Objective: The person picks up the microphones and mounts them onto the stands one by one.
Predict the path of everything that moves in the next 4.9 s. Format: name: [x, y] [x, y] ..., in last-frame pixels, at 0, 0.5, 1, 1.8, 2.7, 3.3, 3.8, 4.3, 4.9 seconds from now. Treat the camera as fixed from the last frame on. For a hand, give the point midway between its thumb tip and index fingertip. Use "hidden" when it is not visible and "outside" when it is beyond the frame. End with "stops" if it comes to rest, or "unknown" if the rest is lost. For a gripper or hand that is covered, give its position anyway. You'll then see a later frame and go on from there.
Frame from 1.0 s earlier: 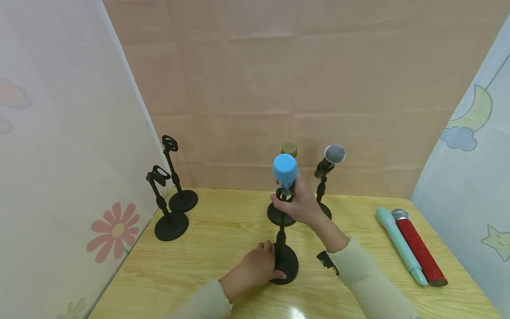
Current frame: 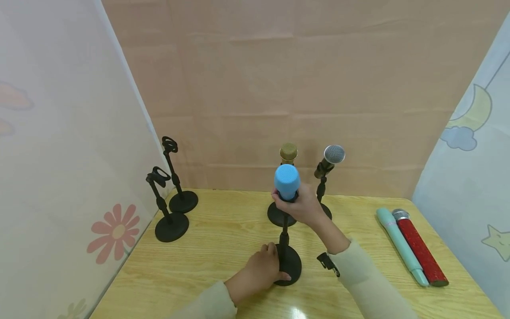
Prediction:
left hand: [285, 268] [285, 267] [283, 267] [281, 267] [281, 269] [281, 269] [284, 261] [293, 245] [293, 244]
right hand: [278, 195] [280, 193] [297, 203] [293, 244] [287, 259] [290, 265] stops

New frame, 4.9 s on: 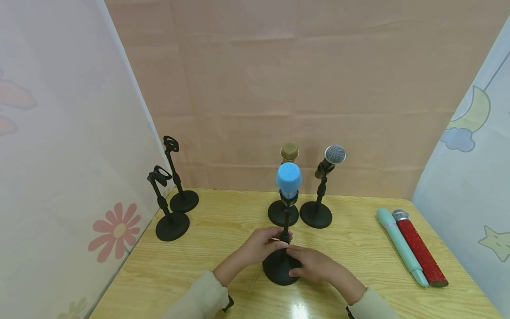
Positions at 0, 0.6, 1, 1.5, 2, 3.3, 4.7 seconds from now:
blue microphone: [288, 183] [288, 183] [286, 202] [286, 204] [286, 204] [286, 204] [263, 187]
black microphone stand: [285, 239] [285, 238] [285, 239] [285, 239] [285, 239] [284, 240] [266, 224]
left hand: [294, 243] [293, 244] [292, 245] [293, 244] [295, 241] [283, 266] [269, 248]
right hand: [291, 267] [292, 267] [292, 266] [292, 267] [291, 266] [291, 265] [273, 247]

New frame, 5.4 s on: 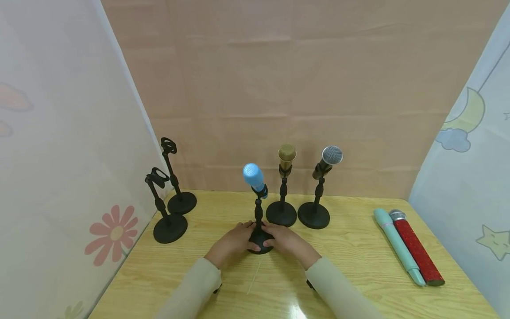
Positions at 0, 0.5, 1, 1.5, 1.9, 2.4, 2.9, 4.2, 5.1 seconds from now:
blue microphone: [255, 178] [250, 172] [247, 166] [246, 160] [246, 158] stops
black microphone stand: [258, 214] [254, 207] [252, 200] [250, 194] [250, 192] stops
left hand: [262, 239] [258, 231] [256, 224] [256, 219] [255, 215] [255, 212] [255, 212] [197, 231] [166, 233]
right hand: [265, 238] [261, 233] [259, 226] [256, 220] [255, 216] [256, 213] [256, 213] [341, 227] [395, 234]

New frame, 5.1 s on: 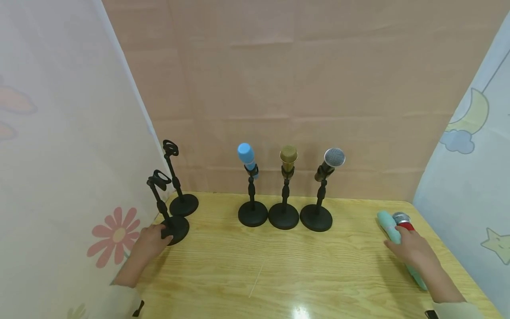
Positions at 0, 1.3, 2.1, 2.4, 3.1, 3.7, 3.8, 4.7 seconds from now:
mint green microphone: [398, 241] [396, 241] [391, 239] [387, 237] [377, 232] [369, 230] [368, 229] [362, 229]
black microphone stand: [162, 207] [162, 208] [169, 213] [173, 214] [179, 218] [195, 223] [196, 224] [214, 227]
left hand: [168, 235] [172, 232] [179, 238] [183, 240] [189, 241] [202, 250] [203, 251] [219, 255]
right hand: [398, 237] [403, 247] [401, 248] unknown

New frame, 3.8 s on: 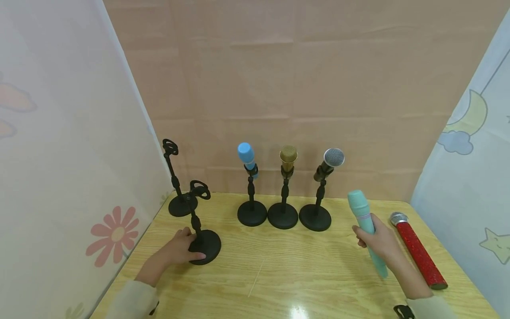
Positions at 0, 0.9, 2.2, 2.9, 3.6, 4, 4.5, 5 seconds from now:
mint green microphone: [367, 229] [361, 229] [350, 228] [343, 224] [337, 217] [332, 199] [325, 188] [320, 179]
black microphone stand: [195, 223] [213, 227] [244, 231] [257, 233] [274, 236] [281, 237] [284, 236] [288, 236]
left hand: [203, 250] [218, 255] [246, 258] [260, 260] [275, 263] [283, 262] [286, 263] [289, 263]
right hand: [363, 228] [356, 228] [345, 226] [338, 224] [332, 216] [327, 201] [320, 192] [313, 183]

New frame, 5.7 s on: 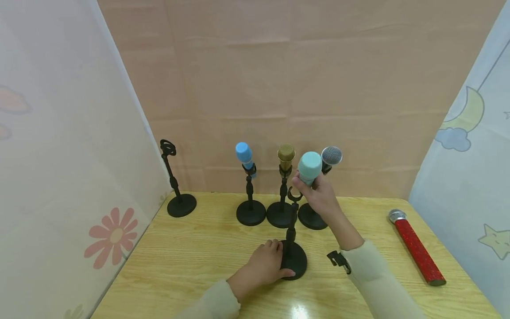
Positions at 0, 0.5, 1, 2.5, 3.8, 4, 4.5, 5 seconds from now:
mint green microphone: [308, 173] [300, 172] [298, 176] [299, 182] stops
right hand: [300, 178] [292, 179] [288, 185] [289, 194] [305, 194] [311, 205] [308, 225] [302, 244]

